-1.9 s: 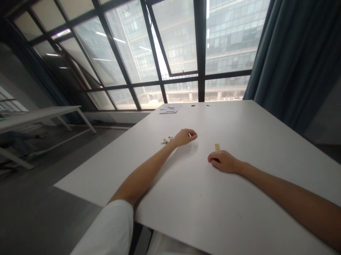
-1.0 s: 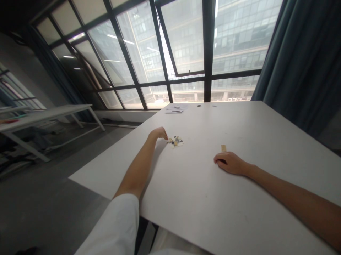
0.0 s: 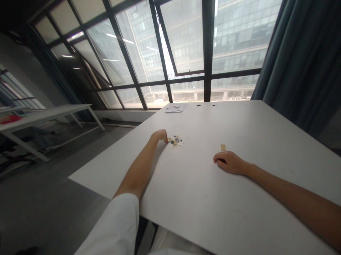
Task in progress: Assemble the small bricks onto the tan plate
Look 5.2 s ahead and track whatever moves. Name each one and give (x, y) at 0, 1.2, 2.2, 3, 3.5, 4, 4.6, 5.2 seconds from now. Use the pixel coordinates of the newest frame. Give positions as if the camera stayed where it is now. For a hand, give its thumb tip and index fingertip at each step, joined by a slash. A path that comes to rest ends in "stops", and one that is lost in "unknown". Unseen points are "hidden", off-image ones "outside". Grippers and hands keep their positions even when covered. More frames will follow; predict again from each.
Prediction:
long thin tan brick: (169, 141) (187, 138) (212, 154) (213, 150) (213, 150) (212, 152) (212, 153) (214, 151)
left hand: (168, 145)/(168, 141) (182, 140)/(183, 139) (206, 152)/(209, 152) (210, 146)/(210, 146) (211, 147)/(210, 146) (211, 148)/(211, 148) (212, 149)/(211, 149) (213, 155)/(215, 146)
right hand: (219, 161)/(215, 164) (218, 161)/(215, 164) (216, 155)/(216, 157) (215, 153)/(217, 155) (215, 155)/(214, 156) (214, 157)/(212, 149) (214, 159)/(213, 150) (216, 156)/(216, 147)

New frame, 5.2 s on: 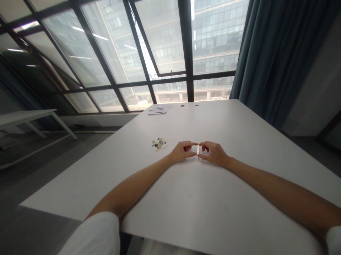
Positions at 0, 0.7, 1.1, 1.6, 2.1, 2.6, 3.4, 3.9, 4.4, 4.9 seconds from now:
long thin tan brick: (198, 150) (199, 151) (199, 151) (199, 151) (199, 151) (199, 151) (198, 150) (198, 150) (209, 136) (210, 144)
left hand: (196, 155)/(198, 145) (197, 155)/(198, 146) (197, 156)/(198, 146) (197, 155)/(198, 146) (197, 156)/(198, 147) (197, 156)/(198, 147) (197, 155)/(199, 146) (197, 155)/(199, 146) (194, 148)/(197, 149) (193, 148)/(196, 149)
right hand: (199, 155)/(199, 147) (199, 155)/(199, 147) (199, 155)/(199, 147) (199, 155)/(199, 147) (199, 155)/(199, 147) (199, 155)/(199, 147) (199, 155)/(199, 148) (199, 155)/(199, 147) (208, 140)/(210, 136) (211, 145)/(212, 142)

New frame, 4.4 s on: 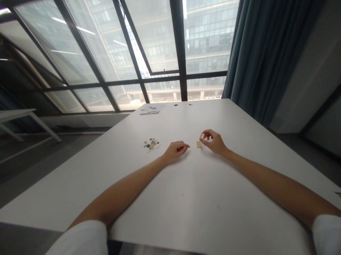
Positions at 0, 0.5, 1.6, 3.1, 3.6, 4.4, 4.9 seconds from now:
long thin tan brick: (201, 135) (203, 143) stops
right hand: (201, 139)/(202, 135) (204, 144)/(205, 141) (204, 147)/(204, 143) stops

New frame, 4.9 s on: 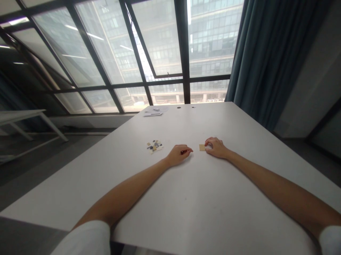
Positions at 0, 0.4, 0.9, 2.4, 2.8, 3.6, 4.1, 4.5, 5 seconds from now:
left hand: (190, 152)/(193, 153) (190, 152)/(193, 153) (189, 150)/(192, 152) (191, 155)/(194, 157) (191, 155)/(194, 157) (192, 155)/(194, 157) (191, 153)/(193, 154) (170, 131)/(171, 130) (153, 132)/(153, 130)
right hand: (207, 149)/(206, 147) (207, 149)/(206, 147) (211, 140)/(209, 140) (196, 165)/(201, 167) stops

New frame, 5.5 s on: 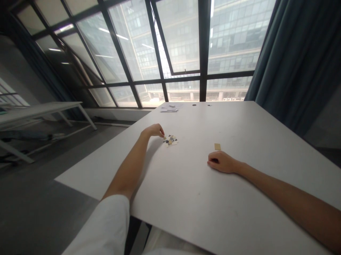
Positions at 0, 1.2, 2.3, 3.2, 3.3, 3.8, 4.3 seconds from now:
small cream brick: hidden hidden hidden (170, 143) (174, 139) (203, 147) (207, 150)
left hand: (163, 137)/(163, 135) (163, 141)/(164, 139) (164, 140)/(163, 137) (167, 147)/(165, 143) (173, 143)/(173, 140) (202, 150)/(203, 143) (206, 154)/(207, 146)
right hand: (209, 163)/(215, 166) (209, 163)/(214, 166) (209, 163)/(214, 166) (209, 163)/(213, 166) (209, 162)/(213, 165) (210, 154)/(209, 147) (209, 153)/(209, 149)

